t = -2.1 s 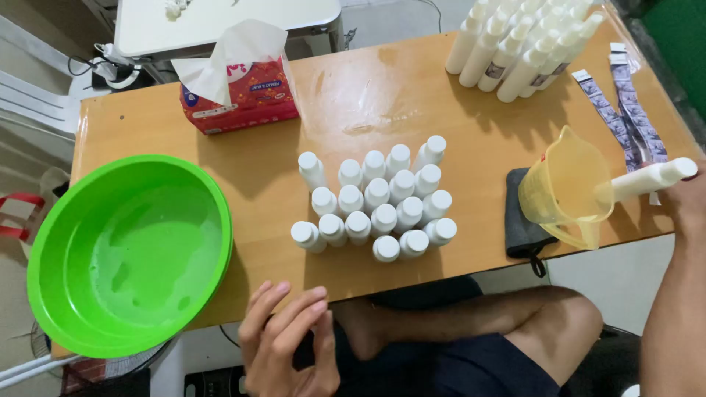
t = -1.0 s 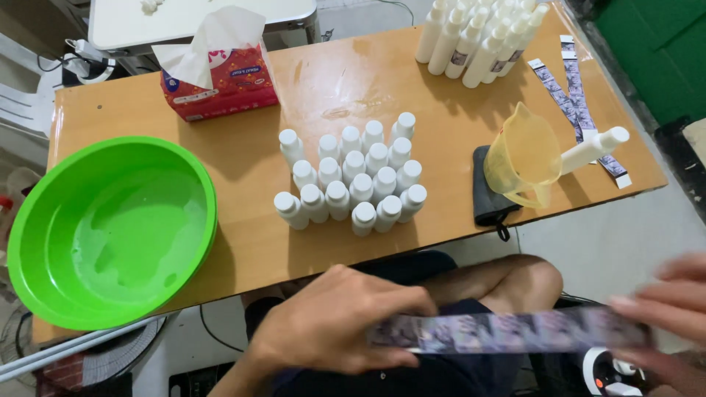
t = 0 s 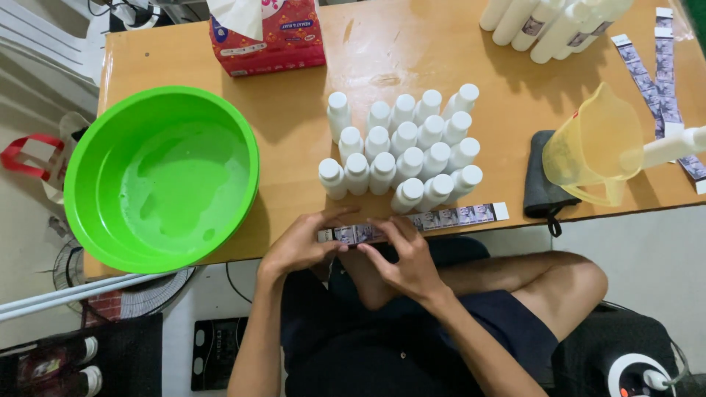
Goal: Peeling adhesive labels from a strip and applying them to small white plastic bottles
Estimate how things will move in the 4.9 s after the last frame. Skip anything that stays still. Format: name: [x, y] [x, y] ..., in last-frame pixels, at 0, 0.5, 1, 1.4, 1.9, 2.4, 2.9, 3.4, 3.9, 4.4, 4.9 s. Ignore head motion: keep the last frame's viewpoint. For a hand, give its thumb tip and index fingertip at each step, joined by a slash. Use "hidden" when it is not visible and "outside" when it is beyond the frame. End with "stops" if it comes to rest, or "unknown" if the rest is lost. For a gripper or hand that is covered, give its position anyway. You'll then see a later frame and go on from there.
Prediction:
small white plastic bottle: [407, 195] [407, 195] [407, 195] [407, 195] [407, 195] [404, 198] [400, 240] [428, 210] [433, 216] [438, 218] [438, 212]
purple adhesive label: hidden [368, 232] [376, 228] [437, 243] [460, 232] [490, 253] [481, 250] [460, 232] [438, 240] [436, 252] [429, 250]
left hand: [352, 252]/[357, 210] [344, 243]/[355, 202] [342, 241]/[354, 200] [345, 232]/[327, 213] [402, 220]/[378, 205] [418, 198]/[396, 188] [427, 254]/[390, 225] [410, 219]/[441, 198] [423, 229]/[430, 183] [410, 227]/[429, 183] [418, 232]/[427, 185]
right hand: [362, 245]/[366, 222] [357, 243]/[363, 231] [370, 235]/[369, 234] [437, 250]/[444, 262] [466, 241]/[464, 244] [496, 250]/[499, 263] [487, 252]/[505, 220] [470, 242]/[480, 226] [447, 242]/[484, 213] [451, 251]/[450, 228] [431, 239]/[440, 228]

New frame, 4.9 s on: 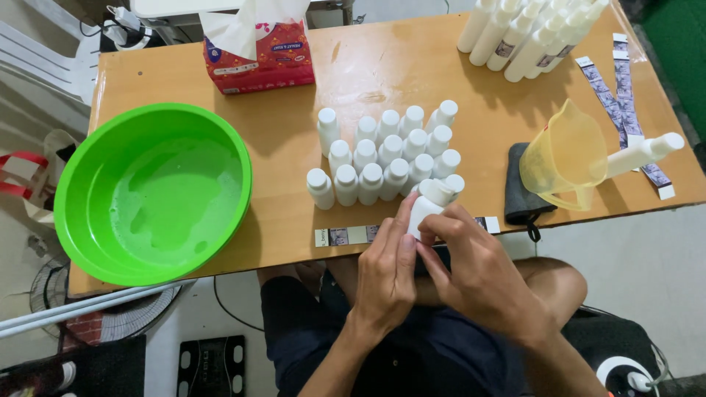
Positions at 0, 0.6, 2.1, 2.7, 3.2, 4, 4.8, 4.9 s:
strip of purple labels: [373, 233] [373, 233] [406, 220] [415, 229] [416, 228] [411, 225] stops
small white plastic bottle: [425, 218] [411, 230] [413, 56] stops
purple adhesive label: [417, 254] [410, 253] [411, 70] stops
left hand: [406, 236]/[413, 192] [394, 240]/[400, 198] [384, 250]/[379, 233] [352, 242]/[345, 220] [374, 243]/[372, 224] [352, 242]/[346, 230] stops
right hand: [418, 242]/[426, 231] [437, 237]/[427, 229] [422, 31]/[451, 6] [379, 246]/[372, 234] [385, 239]/[384, 222] [357, 240]/[357, 228] stops

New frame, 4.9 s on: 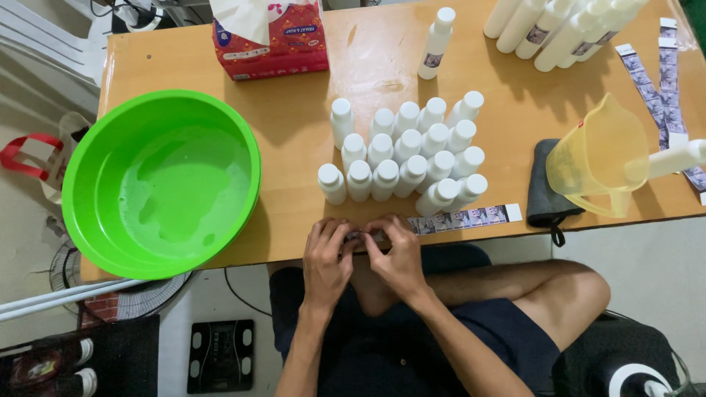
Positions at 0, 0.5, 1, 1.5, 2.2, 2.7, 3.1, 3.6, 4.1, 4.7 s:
strip of purple labels: [424, 225] [428, 228] [452, 239] [379, 258] [379, 258] [379, 258] [379, 258] [379, 258] [379, 258] [421, 235]
small white plastic bottle: [437, 197] [437, 197] [437, 197] [426, 197] [409, 230] [424, 233] [422, 233] [417, 233] [426, 239] [491, 95]
purple adhesive label: [355, 237] [384, 256] [501, 173] [500, 213] [461, 268] [430, 256] [424, 248] [417, 244] [419, 255] [461, 125]
left hand: [358, 239]/[357, 231] [356, 244]/[349, 222] [416, 240]/[408, 223] [436, 214]/[414, 210] [418, 256]/[410, 236] [419, 277]/[411, 213] [415, 254]/[410, 215] [402, 254]/[405, 215] [413, 258]/[416, 223] [401, 257]/[377, 221]
right hand: [367, 233]/[366, 228] [397, 257]/[403, 262] [486, 203]/[504, 178] [516, 223]/[561, 206] [476, 255]/[460, 258] [437, 253]/[464, 221] [429, 246]/[460, 229] [423, 254]/[445, 219] [424, 251]/[441, 217] [473, 107]/[517, 78]

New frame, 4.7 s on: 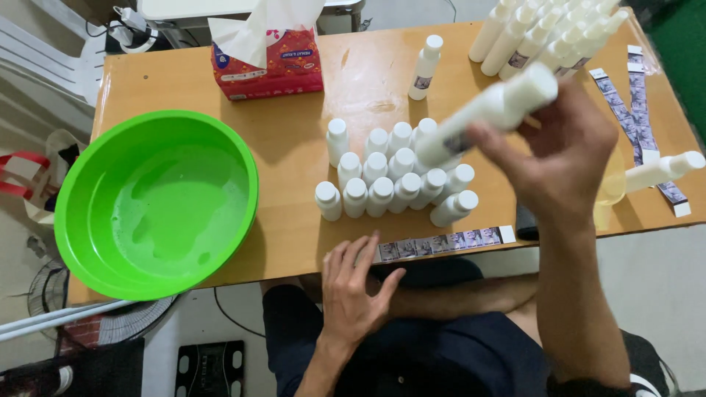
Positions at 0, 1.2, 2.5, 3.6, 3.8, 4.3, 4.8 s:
strip of purple labels: [424, 246] [414, 247] [427, 249] [433, 240] [433, 240] [430, 240] [454, 240]
small white plastic bottle: [485, 116] [429, 68] stops
purple adhesive label: [458, 142] [426, 83] stops
purple adhesive label: hidden hidden [420, 264] [470, 260] [467, 263] [486, 259] [483, 240]
purple adhesive label: hidden hidden hidden hidden [451, 268] [399, 243] [398, 239]
left hand: [400, 269]/[376, 234] [388, 271]/[379, 245] [411, 273]/[418, 267] [464, 284]/[455, 258] [446, 267]/[452, 265] [402, 246]/[404, 244] [454, 239]/[439, 222]
right hand: [469, 126]/[509, 101] [407, 104]/[413, 105] [419, 272]/[424, 273] [484, 244]/[485, 265] [474, 247]/[476, 266] [496, 242]/[494, 257] [488, 246]/[503, 230]

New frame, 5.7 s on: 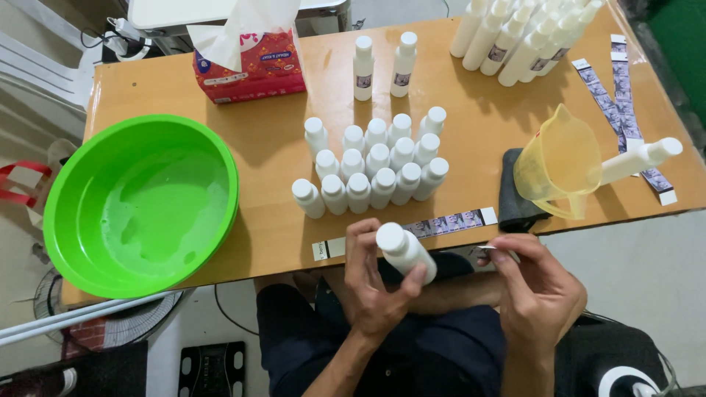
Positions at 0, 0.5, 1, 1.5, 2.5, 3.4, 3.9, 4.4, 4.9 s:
strip of purple labels: [413, 230] [413, 230] [413, 230] [413, 230] [413, 230] [389, 223] [395, 226] [405, 232] [415, 231]
small white plastic bottle: [406, 253] [395, 238] [391, 228] [398, 233] [406, 245] [428, 73] stops
purple adhesive label: [485, 248] [431, 260] [404, 246] [407, 254] hidden [428, 84] stops
left hand: [421, 267]/[393, 241] [382, 238]/[401, 199] [380, 240]/[377, 192] [389, 244]/[385, 199] [398, 256]/[406, 221] [318, 255]/[325, 248] [350, 254]/[355, 245] [386, 247]/[377, 227] [380, 244]/[383, 238]
right hand: [495, 247]/[493, 245] [446, 256]/[466, 225] [424, 255]/[437, 214] [413, 253]/[430, 208] [426, 260]/[418, 209] [429, 67]/[436, 55] [465, 44]/[480, 31] [399, 249]/[390, 234] [394, 245]/[392, 238]

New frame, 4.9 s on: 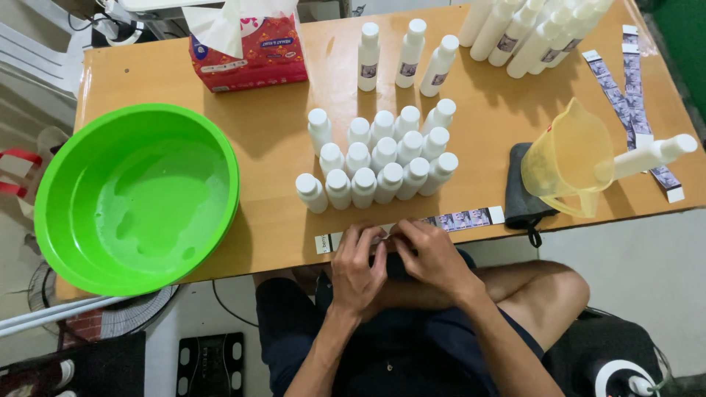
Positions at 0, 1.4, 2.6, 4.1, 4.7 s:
strip of purple labels: [417, 227] [402, 232] stops
small white plastic bottle: [438, 174] [377, 238] [381, 239] [388, 246] [384, 249]
purple adhesive label: [385, 234] [454, 219] hidden [397, 258] [390, 271]
left hand: [381, 241]/[384, 235] [407, 246]/[393, 216] [396, 251]/[364, 217] [393, 262]/[374, 209] [374, 260]/[384, 222]
right hand: [395, 241]/[393, 235] [457, 262]/[456, 229] [400, 266]/[394, 279] [409, 254]/[406, 235] [399, 277]/[403, 239]

